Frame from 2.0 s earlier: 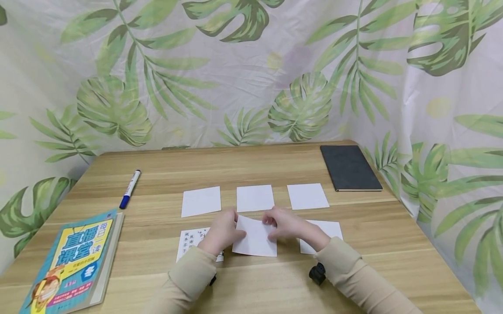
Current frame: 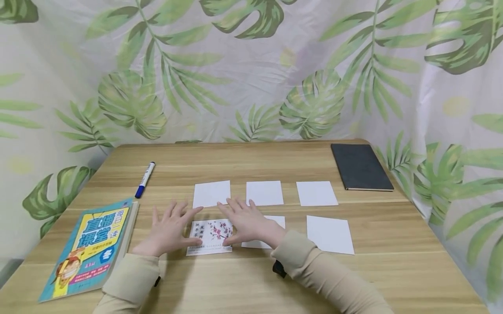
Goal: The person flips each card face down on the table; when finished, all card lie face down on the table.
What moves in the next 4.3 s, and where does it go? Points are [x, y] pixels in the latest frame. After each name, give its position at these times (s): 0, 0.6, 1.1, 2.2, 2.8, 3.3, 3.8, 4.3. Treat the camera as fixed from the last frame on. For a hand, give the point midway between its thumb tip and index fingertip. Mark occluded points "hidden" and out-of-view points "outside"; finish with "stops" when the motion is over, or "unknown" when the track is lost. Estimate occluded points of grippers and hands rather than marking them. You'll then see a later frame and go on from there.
white card with plum blossom print on one side: [210, 237] [210, 237] [209, 237] [216, 225] [210, 222] [204, 223] [204, 233] [207, 235]
left hand: [194, 223] [190, 227] [190, 228] [199, 224] [199, 206] [194, 204] [182, 221] [183, 228]
right hand: [212, 222] [219, 225] [219, 225] [215, 211] [208, 205] [205, 216] [212, 221] [213, 227]

